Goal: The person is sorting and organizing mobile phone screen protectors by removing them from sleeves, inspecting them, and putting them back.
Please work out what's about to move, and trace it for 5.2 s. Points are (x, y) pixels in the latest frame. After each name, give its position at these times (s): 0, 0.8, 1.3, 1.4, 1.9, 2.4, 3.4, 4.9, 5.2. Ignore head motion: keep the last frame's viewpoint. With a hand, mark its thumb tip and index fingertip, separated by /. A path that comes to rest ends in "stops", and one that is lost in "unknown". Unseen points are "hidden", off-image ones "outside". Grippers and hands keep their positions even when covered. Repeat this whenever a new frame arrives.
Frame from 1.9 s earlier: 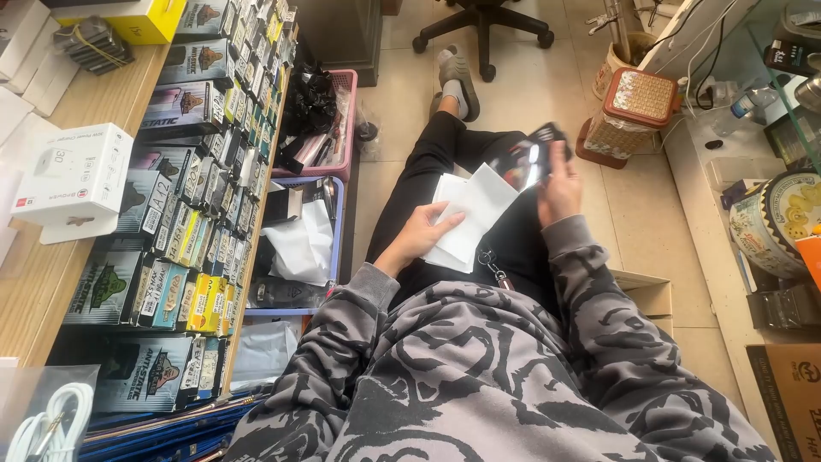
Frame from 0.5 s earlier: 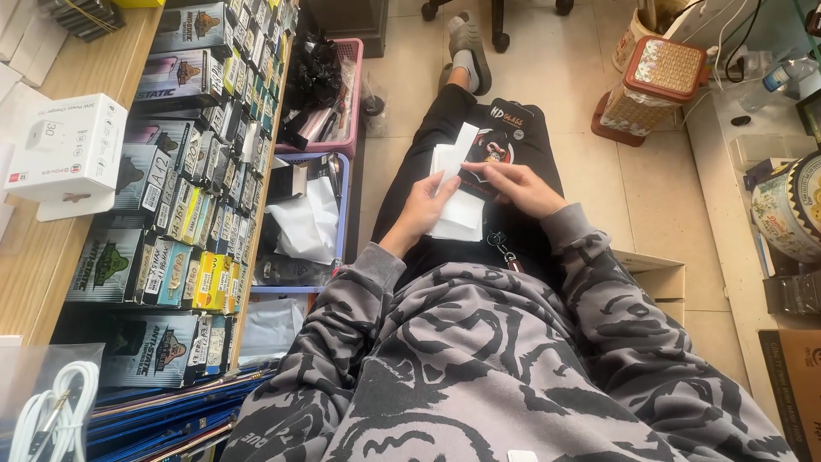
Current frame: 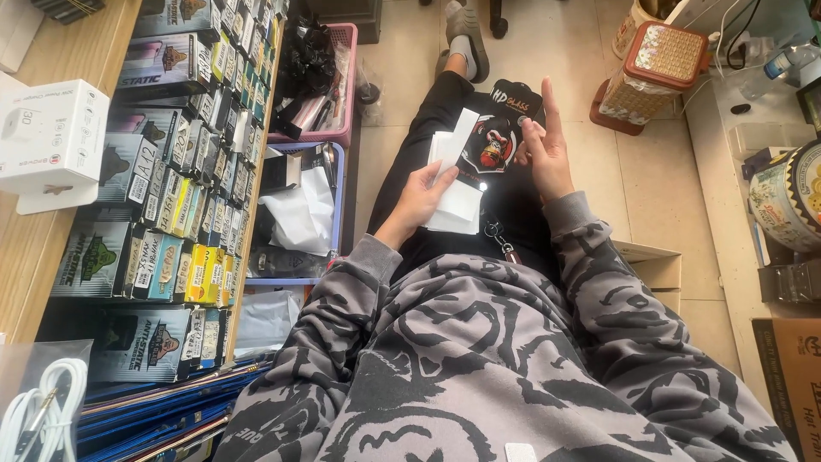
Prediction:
black HD Glass screen protector: (498, 131) (496, 140) (486, 133) (488, 134) (489, 134) (476, 123) (497, 145) (478, 126) (480, 125)
left hand: (456, 171)/(461, 166) (463, 171)/(460, 164) (458, 163)/(453, 160) (460, 164)/(453, 160) (458, 165)/(451, 161) (447, 157)/(447, 158) (465, 169)/(461, 164) (447, 159)/(446, 158) (449, 159)/(449, 160)
right hand: (525, 122)/(545, 82) (489, 152)/(479, 126) (474, 177)/(458, 166) (479, 172)/(465, 171) (499, 141)/(491, 114) (478, 175)/(464, 170) (497, 145)/(488, 120) (477, 176)/(461, 169) (490, 159)/(479, 155)

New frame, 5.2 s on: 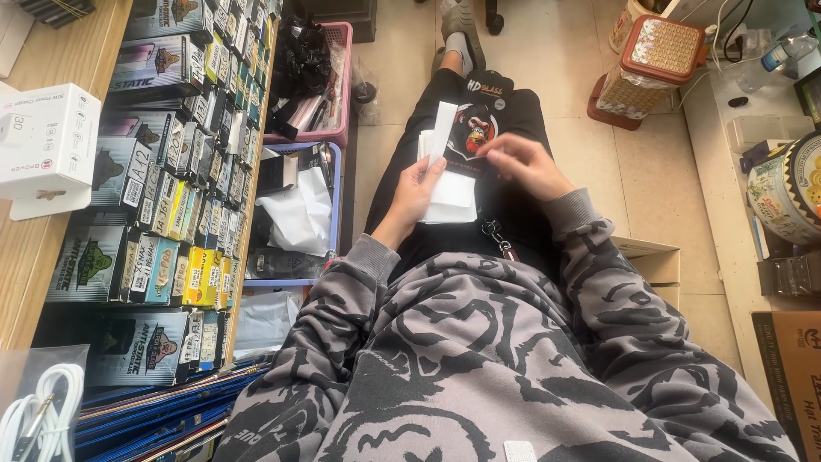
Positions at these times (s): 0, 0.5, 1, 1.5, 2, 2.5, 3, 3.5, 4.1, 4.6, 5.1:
black HD Glass screen protector: (476, 122) (490, 134) (494, 145) (477, 126) (492, 136) (496, 134) (502, 135) (533, 100) (507, 114) (501, 127) hidden
white protective sleeve: (446, 167) (453, 173) (457, 176) (446, 167) (454, 173) (459, 178) (457, 185) stops
left hand: (446, 156)/(446, 157) (458, 164)/(455, 160) (459, 170)/(455, 164) (448, 158)/(446, 157) (456, 166)/(454, 163) (463, 170)/(458, 165) (457, 162)/(458, 164) (466, 171)/(460, 170) (462, 166)/(463, 169) (463, 169)/(463, 171) (453, 162)/(455, 165)
right hand: (487, 155)/(476, 152) (484, 154)/(475, 124) (499, 136)/(497, 99) (466, 178)/(450, 165) (516, 120)/(530, 85) (500, 130)/(498, 119) (503, 126)/(509, 121) (540, 107)/(547, 93) (512, 124)/(516, 105) (517, 121)/(531, 86) (491, 149)/(483, 130)

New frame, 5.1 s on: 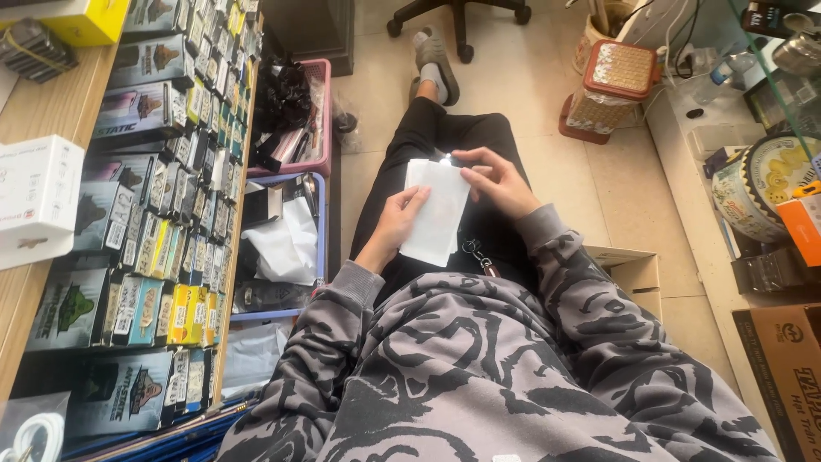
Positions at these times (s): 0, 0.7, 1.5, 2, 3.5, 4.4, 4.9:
stack of white sleeved screen protectors: (422, 210) (442, 201) (470, 195) (460, 151) (391, 62) (397, 4) (392, 3)
white protective sleeve: (436, 213) (536, 147) (599, 318) (597, 316) hidden hidden hidden
white protective sleeve: hidden hidden hidden hidden hidden (404, 12) outside
left hand: (430, 186)/(433, 189) (426, 180)/(449, 184) (459, 175)/(478, 187) (447, 134)/(466, 149) (383, 62)/(393, 45) outside outside
right hand: (464, 173)/(455, 155) (582, 138)/(586, 129) (623, 330)/(625, 332) (635, 346)/(637, 347) (574, 135)/(572, 136) outside outside

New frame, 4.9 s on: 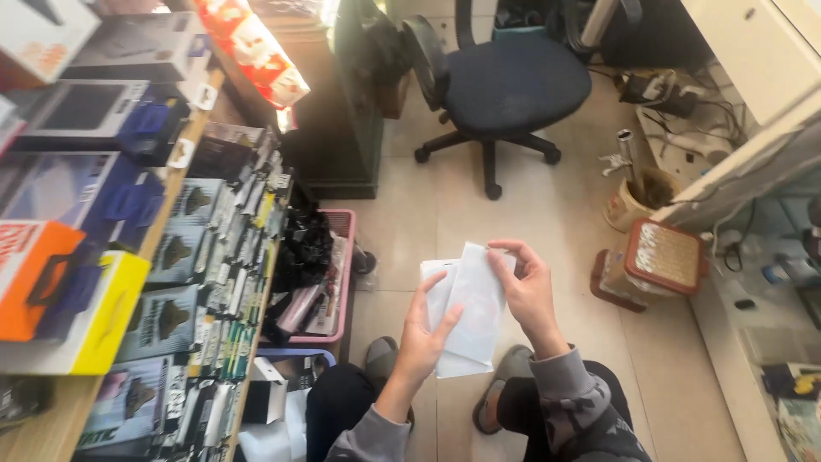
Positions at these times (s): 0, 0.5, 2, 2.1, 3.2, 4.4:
stack of white sleeved screen protectors: (444, 312) (455, 331) (458, 345) (457, 346) (455, 340) (449, 332)
black HD Glass screen protector: hidden hidden (485, 270) (484, 270) (477, 269) (465, 261)
white protective sleeve: (477, 303) (479, 307) (469, 315) (468, 316) (463, 309) (456, 306)
left hand: (458, 305)/(448, 276) (469, 313)/(477, 304) (463, 309)/(469, 301) (462, 308)/(470, 302) (455, 302)/(467, 298) (443, 295)/(455, 288)
right hand: (489, 253)/(486, 249) (493, 253)/(491, 266) (498, 244)/(496, 234) (496, 247)/(503, 224) (497, 252)/(491, 216) (462, 294)/(438, 276)

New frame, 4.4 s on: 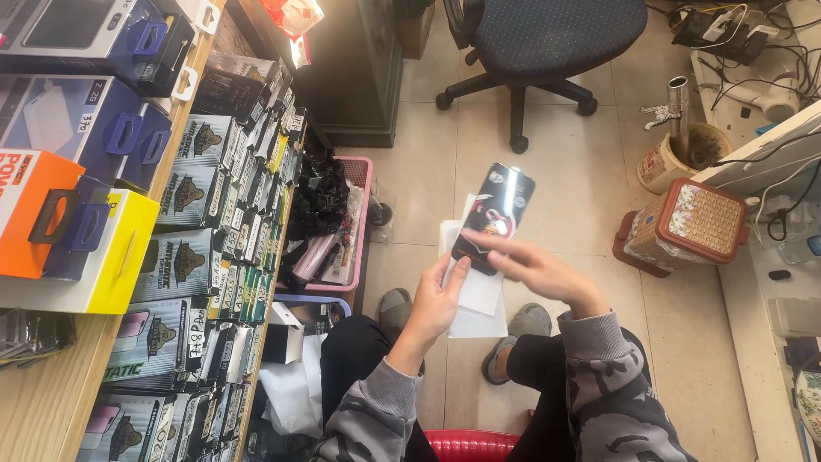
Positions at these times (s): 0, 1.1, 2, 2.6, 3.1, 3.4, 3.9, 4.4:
black HD Glass screen protector: (494, 218) (477, 206) (496, 216) (500, 221) (500, 221) (490, 217) (481, 206) (501, 221)
right hand: (489, 254)/(464, 234) (492, 257)/(465, 257) (495, 244)/(468, 234) (506, 231)/(484, 210) (517, 219)/(497, 195) (517, 219)/(501, 188) (497, 237)/(472, 236) (518, 219)/(517, 179)

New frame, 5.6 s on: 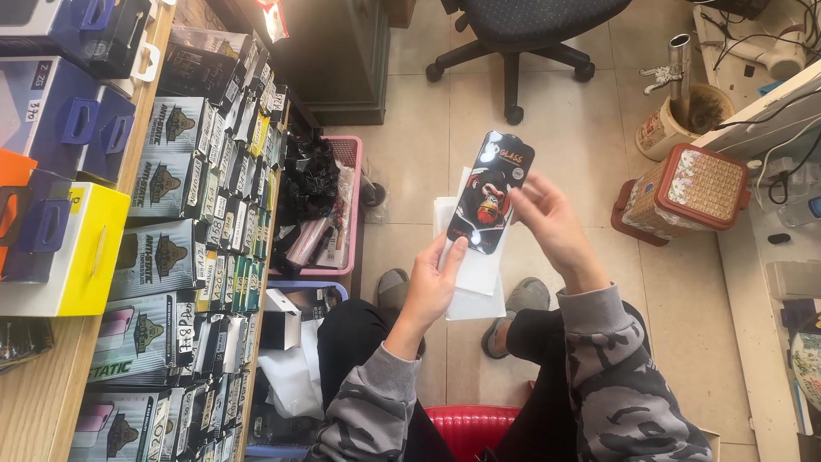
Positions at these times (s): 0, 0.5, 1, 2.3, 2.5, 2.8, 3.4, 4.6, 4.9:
stack of white sleeved screen protectors: (471, 275) (447, 255) (456, 245) (455, 249) (455, 255) (454, 247) (476, 255) (505, 265) (477, 255)
black HD Glass screen protector: (490, 193) (479, 219) (546, 155) (506, 203) (491, 212) hidden hidden hidden hidden
white protective sleeve: (477, 248) (478, 276) (478, 275) (482, 284) (479, 281) (473, 276) (685, 262) outside hidden
left hand: (468, 236)/(480, 232) (455, 233)/(475, 229) (473, 244)/(478, 247) (479, 244)/(487, 255) (473, 241)/(482, 252) (468, 236)/(478, 245) (458, 243)/(481, 238) (490, 248)/(508, 245) (479, 254)/(479, 227)
right hand: (510, 191)/(513, 160) (490, 219)/(485, 195) (560, 164)/(564, 155) (519, 189)/(528, 145) (504, 203)/(497, 175) (495, 226)/(484, 214) (736, 285)/(753, 271) outside (687, 375)/(691, 364)

